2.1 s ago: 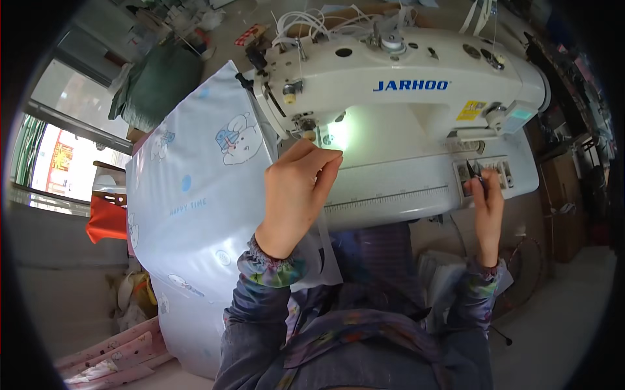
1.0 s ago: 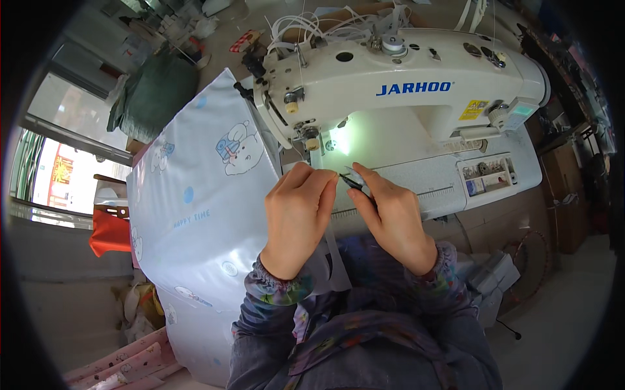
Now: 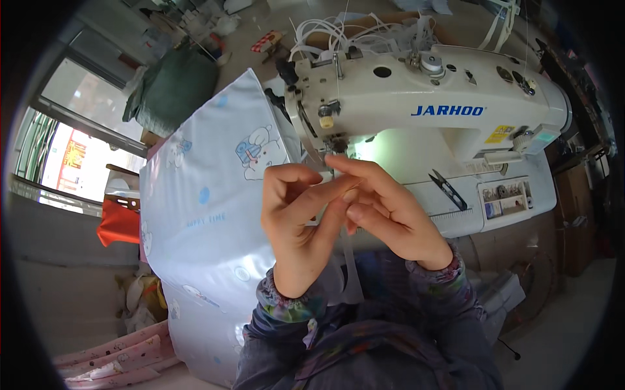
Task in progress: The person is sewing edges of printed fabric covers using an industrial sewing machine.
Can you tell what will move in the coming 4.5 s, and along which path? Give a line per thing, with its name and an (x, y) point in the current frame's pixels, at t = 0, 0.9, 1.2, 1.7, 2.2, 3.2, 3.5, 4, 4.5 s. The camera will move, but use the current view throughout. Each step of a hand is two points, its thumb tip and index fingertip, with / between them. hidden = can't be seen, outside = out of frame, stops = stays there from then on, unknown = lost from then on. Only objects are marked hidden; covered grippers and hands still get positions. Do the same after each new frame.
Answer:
white sewing thread: (353, 185) (316, 119) (310, 119) (303, 121) (297, 134) (318, 164) (332, 166) (382, 162) (360, 168)
left hand: (347, 193)/(349, 175) (279, 139)/(276, 131) (287, 137)/(283, 128) (295, 135)/(291, 121) (293, 130)/(291, 127) (306, 170)/(306, 168) (315, 178)/(316, 173) (369, 180)/(377, 160) (338, 172)/(336, 171)
right hand: (349, 212)/(329, 157) (330, 122)/(336, 117) (325, 123)/(332, 119) (319, 121)/(325, 119) (328, 140)/(317, 115) (324, 156)/(323, 159) (353, 156)/(349, 158) (388, 169)/(386, 175) (388, 177)/(389, 183)

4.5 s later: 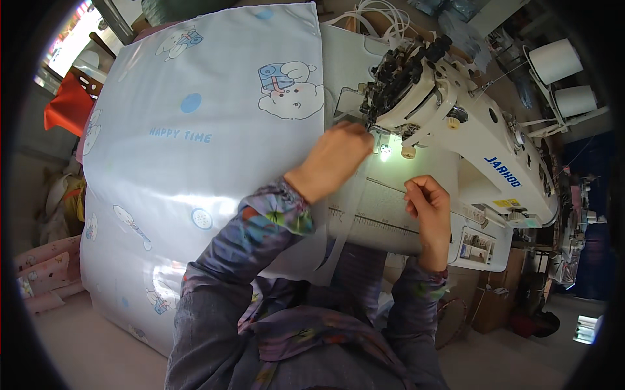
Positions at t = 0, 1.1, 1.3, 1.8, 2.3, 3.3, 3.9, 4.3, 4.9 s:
light blue cartoon-print fabric cover: (200, 138) (200, 138) (200, 138) (200, 138) (200, 138) (200, 138) (203, 193) (220, 199) (224, 188)
white sewing thread: (389, 162) (376, 145) (376, 146) (376, 146) (376, 146) (345, 110) hidden hidden hidden
translucent fabric edge strip: (350, 210) (350, 210) (350, 210) (350, 210) (350, 210) (350, 210) (350, 210) (341, 216) (355, 224)
left hand: (365, 153)/(364, 151) (353, 134)/(354, 133) (353, 132)/(354, 129) (353, 132)/(353, 130) (354, 132)/(355, 132) (313, 84)/(310, 73) (321, 149)/(326, 131) (333, 166)/(341, 142) (347, 152)/(356, 130)
right hand: (409, 183)/(406, 189) (392, 164)/(390, 167) (392, 165)/(390, 168) (392, 165)/(390, 167) (392, 165)/(390, 166) (409, 168)/(409, 169) (386, 199)/(385, 204) (351, 185)/(355, 164) (354, 174)/(362, 151)

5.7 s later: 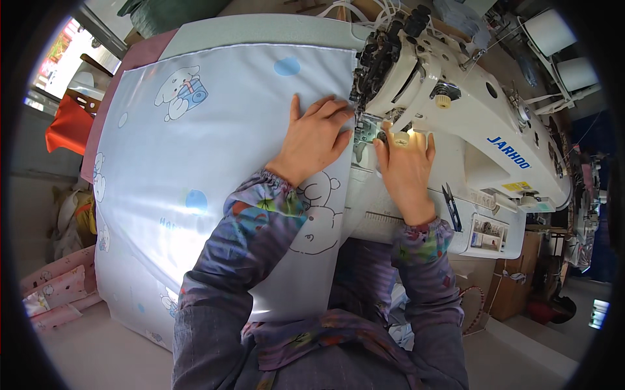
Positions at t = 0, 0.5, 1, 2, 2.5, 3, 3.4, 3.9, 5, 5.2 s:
light blue cartoon-print fabric cover: (220, 185) (221, 196) (224, 192) (229, 186) (234, 171) (223, 169) (225, 182) (227, 189) (230, 158) (230, 143)
translucent fabric edge strip: (357, 224) (357, 227) (360, 222) (366, 210) (366, 210) (366, 210) (366, 210) (366, 210) (353, 208) (343, 200)
left hand: (345, 133)/(350, 113) (349, 154)/(350, 127) (354, 142)/(350, 112) (342, 172)/(346, 143) (340, 176)/(340, 133) (347, 153)/(347, 118) (342, 170)/(344, 146) (331, 179)/(338, 163) (338, 210)/(347, 179) (342, 188)/(350, 159)
right hand: (377, 144)/(386, 126) (373, 159)/(357, 139) (375, 150)/(365, 133) (375, 158)/(363, 146) (374, 160)/(360, 147) (376, 265)/(375, 253) (331, 268)/(329, 254) (321, 276)/(316, 269) (312, 272)/(307, 258) (321, 253)/(315, 239)

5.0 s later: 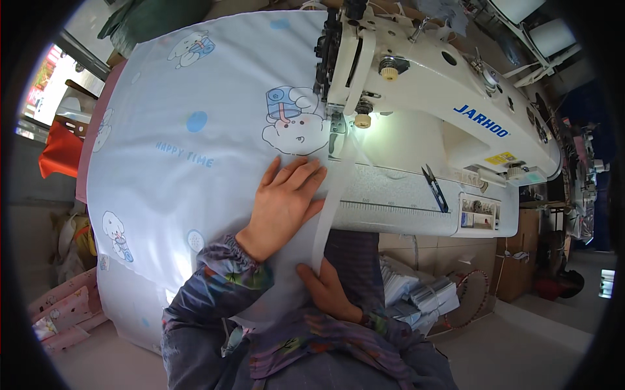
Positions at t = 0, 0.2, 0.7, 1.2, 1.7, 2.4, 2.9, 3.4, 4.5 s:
black thread snips: (436, 189) (436, 189) (450, 170) stops
light blue cartoon-print fabric cover: (207, 164) (206, 149) (209, 149) (205, 149) (207, 161) (208, 151) (212, 122) (215, 115) (222, 82)
translucent fabric edge strip: (332, 200) (322, 193) (344, 194) (344, 194) (340, 205) (339, 225) stops
left hand: (317, 204)/(322, 172) (319, 182)/(323, 152) (245, 210)/(249, 202) (221, 250)/(217, 241) (142, 261)/(153, 241) (134, 256)/(140, 247) (132, 224)/(135, 217) (133, 210)/(135, 206) (138, 160)/(130, 174)
right hand: (300, 268)/(293, 254) (306, 247)/(299, 235) (460, 197)/(461, 186) (313, 243)/(309, 233) (312, 268)/(306, 264) (318, 171)/(324, 136) (321, 185)/(327, 146) (265, 280)/(256, 226) (300, 196)/(309, 151)

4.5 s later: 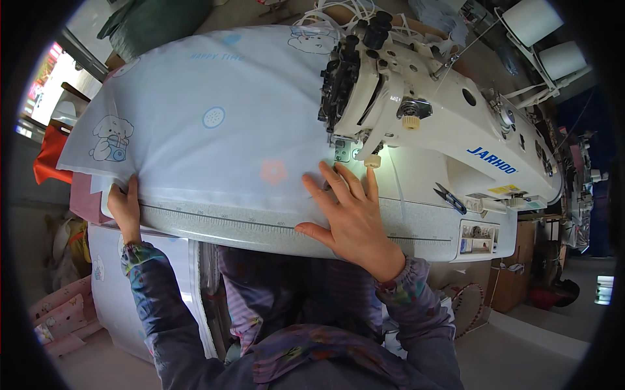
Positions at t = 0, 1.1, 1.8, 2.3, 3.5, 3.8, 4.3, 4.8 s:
light blue cartoon-print fabric cover: (220, 97) (183, 198) (183, 177) (197, 210) (208, 192) (207, 200) (203, 189) (209, 153)
left hand: (132, 177)/(124, 190) (228, 303)/(229, 298) (305, 194)/(314, 162) (329, 204)/(325, 167) (212, 284)/(209, 271) (144, 322)/(147, 307) (117, 309)/(119, 298) (114, 274)/(117, 266)
right hand: (301, 226)/(311, 180) (273, 290)/(276, 273) (238, 286)/(235, 282) (297, 316)/(296, 289) (304, 319)/(299, 306) (309, 312)/(306, 294) (304, 319)/(307, 284) (313, 282)/(321, 242)

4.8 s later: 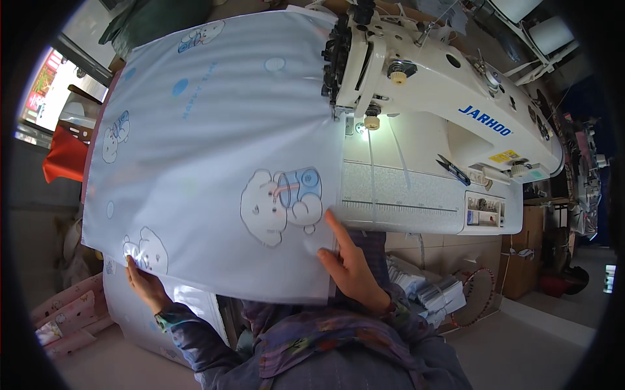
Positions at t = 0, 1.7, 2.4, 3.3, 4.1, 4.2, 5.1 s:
light blue cartoon-print fabric cover: (220, 136) (222, 94) (219, 92) (217, 69) (195, 209) (207, 219) (211, 192)
left hand: (126, 262)/(128, 254) (133, 177)/(133, 187) (138, 160)/(135, 173) (147, 126)/(139, 131) (254, 300)/(248, 299) (267, 303)/(259, 305) (328, 200)/(329, 163)
right hand: (323, 254)/(329, 215) (338, 181)/(337, 145) (398, 147)/(398, 135) (352, 157)/(338, 139) (276, 269)/(275, 246) (286, 270)/(285, 256) (306, 291)/(308, 265)

